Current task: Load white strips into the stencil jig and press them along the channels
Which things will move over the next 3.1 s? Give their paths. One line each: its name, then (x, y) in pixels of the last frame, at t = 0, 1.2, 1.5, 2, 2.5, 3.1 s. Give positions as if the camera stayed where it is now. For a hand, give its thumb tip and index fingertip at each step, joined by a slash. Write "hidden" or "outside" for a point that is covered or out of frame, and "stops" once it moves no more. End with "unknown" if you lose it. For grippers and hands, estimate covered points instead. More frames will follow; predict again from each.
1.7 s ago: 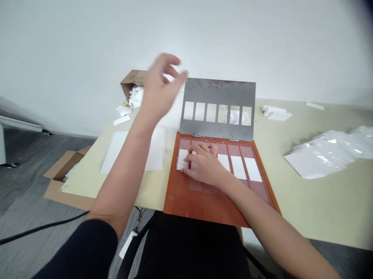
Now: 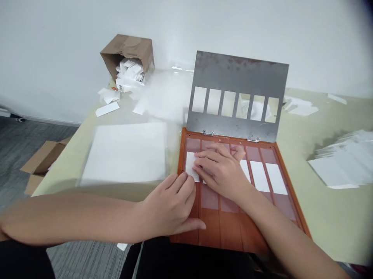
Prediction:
left hand: (208, 229)/(191, 188) (208, 228)/(197, 181) stops
right hand: (197, 163)/(197, 167) (199, 161)/(199, 166) (199, 161)/(198, 164) (199, 162)/(198, 165) (199, 162)/(194, 145) (200, 159)/(194, 159)

